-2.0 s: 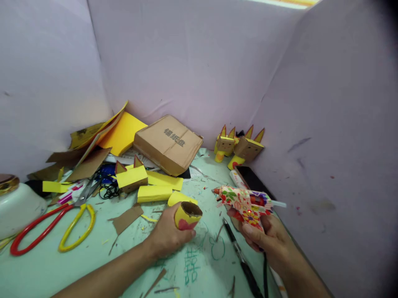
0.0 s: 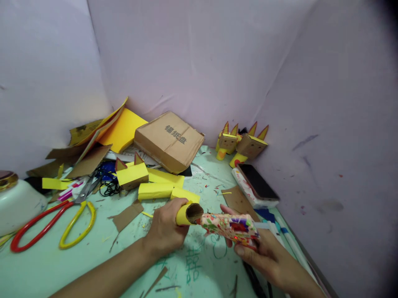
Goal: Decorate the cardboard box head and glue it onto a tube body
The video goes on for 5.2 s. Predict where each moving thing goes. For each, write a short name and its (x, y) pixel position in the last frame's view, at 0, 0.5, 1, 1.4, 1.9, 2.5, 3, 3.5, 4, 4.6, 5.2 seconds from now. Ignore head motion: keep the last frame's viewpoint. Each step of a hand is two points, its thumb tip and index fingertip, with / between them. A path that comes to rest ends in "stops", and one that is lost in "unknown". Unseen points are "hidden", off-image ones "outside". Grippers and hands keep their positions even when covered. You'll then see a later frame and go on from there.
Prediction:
floral-patterned hot glue gun: (231, 227) (235, 223) (236, 222) (230, 227) (229, 229) (229, 228) (234, 225) (234, 219) (230, 225) (230, 223) (239, 216)
right hand: (233, 242)/(214, 219) (234, 238)/(220, 214) (234, 235)/(222, 214) (231, 241)/(216, 212) (229, 245)/(215, 214) (228, 244)/(215, 214) (233, 239)/(217, 214) (233, 234)/(227, 232) (229, 240)/(216, 211) (229, 238)/(217, 211) (234, 231)/(225, 229)

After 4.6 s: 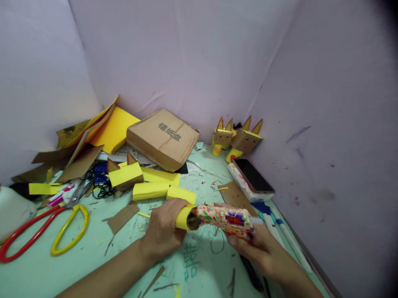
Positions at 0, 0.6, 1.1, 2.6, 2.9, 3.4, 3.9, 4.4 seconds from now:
floral-patterned hot glue gun: (226, 219) (235, 211) (247, 196) (227, 212) (226, 214) (226, 217) (224, 223) (225, 216)
right hand: (226, 234)/(213, 207) (231, 226)/(222, 224) (240, 215)/(235, 221) (223, 227)/(219, 226) (221, 228)/(221, 229) (221, 231)/(224, 237) (219, 236)/(219, 237) (219, 236)/(226, 236)

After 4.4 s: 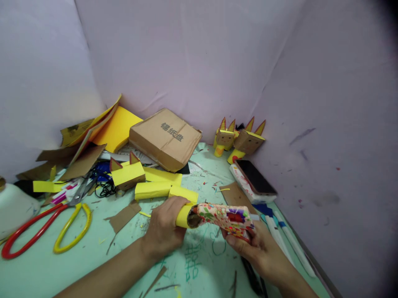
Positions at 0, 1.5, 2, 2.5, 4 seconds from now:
floral-patterned hot glue gun: (227, 218) (230, 213) (228, 214) (238, 198) (214, 190)
left hand: (188, 215)/(191, 210) (185, 215)/(190, 208) (186, 215)/(191, 209) (191, 220)/(190, 205) (192, 233)/(188, 201)
right hand: (221, 238)/(228, 238) (226, 228)/(234, 232) (224, 230)/(234, 234) (233, 211)/(230, 206) (177, 245)/(179, 207)

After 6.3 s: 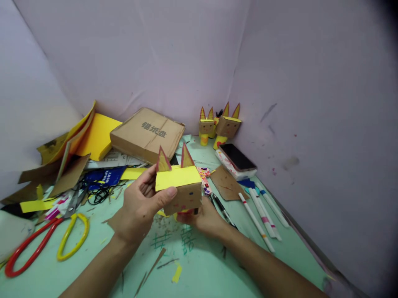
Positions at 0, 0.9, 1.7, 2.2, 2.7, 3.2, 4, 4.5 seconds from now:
cardboard box head with pointed ears: (179, 189) (183, 192) (168, 182) (166, 182) (168, 185) (170, 185) (182, 182) (187, 185)
left hand: (175, 186)/(165, 161) (184, 189)/(172, 164) (171, 183)/(162, 162) (168, 178)/(165, 171) (172, 181)/(163, 174) (174, 182)/(165, 174) (175, 199)/(169, 170) (183, 215)/(175, 172)
right hand: (177, 218)/(174, 202) (178, 219)/(173, 204) (175, 216)/(178, 202) (179, 217)/(180, 200) (177, 226)/(180, 204) (178, 220)/(182, 208) (178, 221)/(181, 190) (183, 195)/(187, 171)

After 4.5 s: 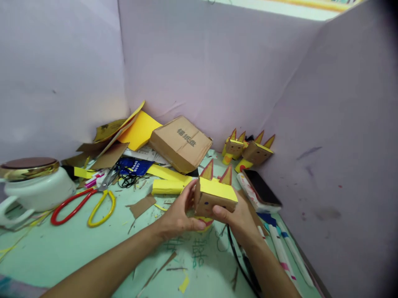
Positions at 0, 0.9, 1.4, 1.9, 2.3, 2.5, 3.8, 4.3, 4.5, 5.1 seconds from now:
yellow tube with a red heart: (204, 223) (196, 211) (196, 213) (199, 213) (219, 201) (219, 212) (204, 222) (204, 220) (205, 218) (206, 221)
cardboard box head with pointed ears: (216, 198) (222, 194) (223, 195) (226, 196) (238, 188) (228, 187) (215, 199) (217, 198) (220, 196) (219, 200)
right hand: (214, 206)/(215, 183) (223, 196)/(222, 182) (222, 200)/(223, 183) (221, 201)/(221, 187) (247, 183)/(238, 177) (237, 184)/(224, 183) (208, 211)/(218, 180) (210, 208)/(220, 181) (210, 204)/(224, 180) (212, 209)/(222, 182)

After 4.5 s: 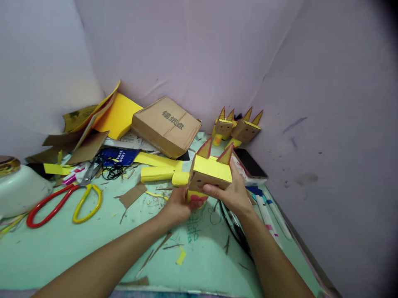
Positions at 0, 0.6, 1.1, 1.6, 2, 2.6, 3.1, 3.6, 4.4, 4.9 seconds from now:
yellow tube with a red heart: (197, 199) (197, 202) (196, 200) (194, 202) (194, 202) (197, 189) (197, 203) (197, 207) (200, 198) (198, 200)
cardboard box head with pointed ears: (210, 175) (209, 180) (207, 174) (205, 179) (206, 180) (217, 170) (211, 174) (207, 168) (220, 164) (218, 167)
left hand: (206, 202)/(207, 188) (205, 207)/(208, 189) (199, 204)/(199, 185) (200, 202)/(201, 194) (203, 204)/(205, 194) (198, 200)/(182, 166) (203, 209)/(204, 186) (183, 213)/(215, 198) (205, 203)/(205, 198) (189, 179)/(205, 200)
right hand: (201, 185)/(213, 160) (202, 189)/(212, 162) (213, 198)/(207, 164) (207, 203)/(206, 166) (204, 199)/(205, 168) (209, 185)/(221, 161) (207, 196)/(218, 165) (232, 173)/(212, 165) (228, 171)/(219, 163) (226, 174)/(217, 161)

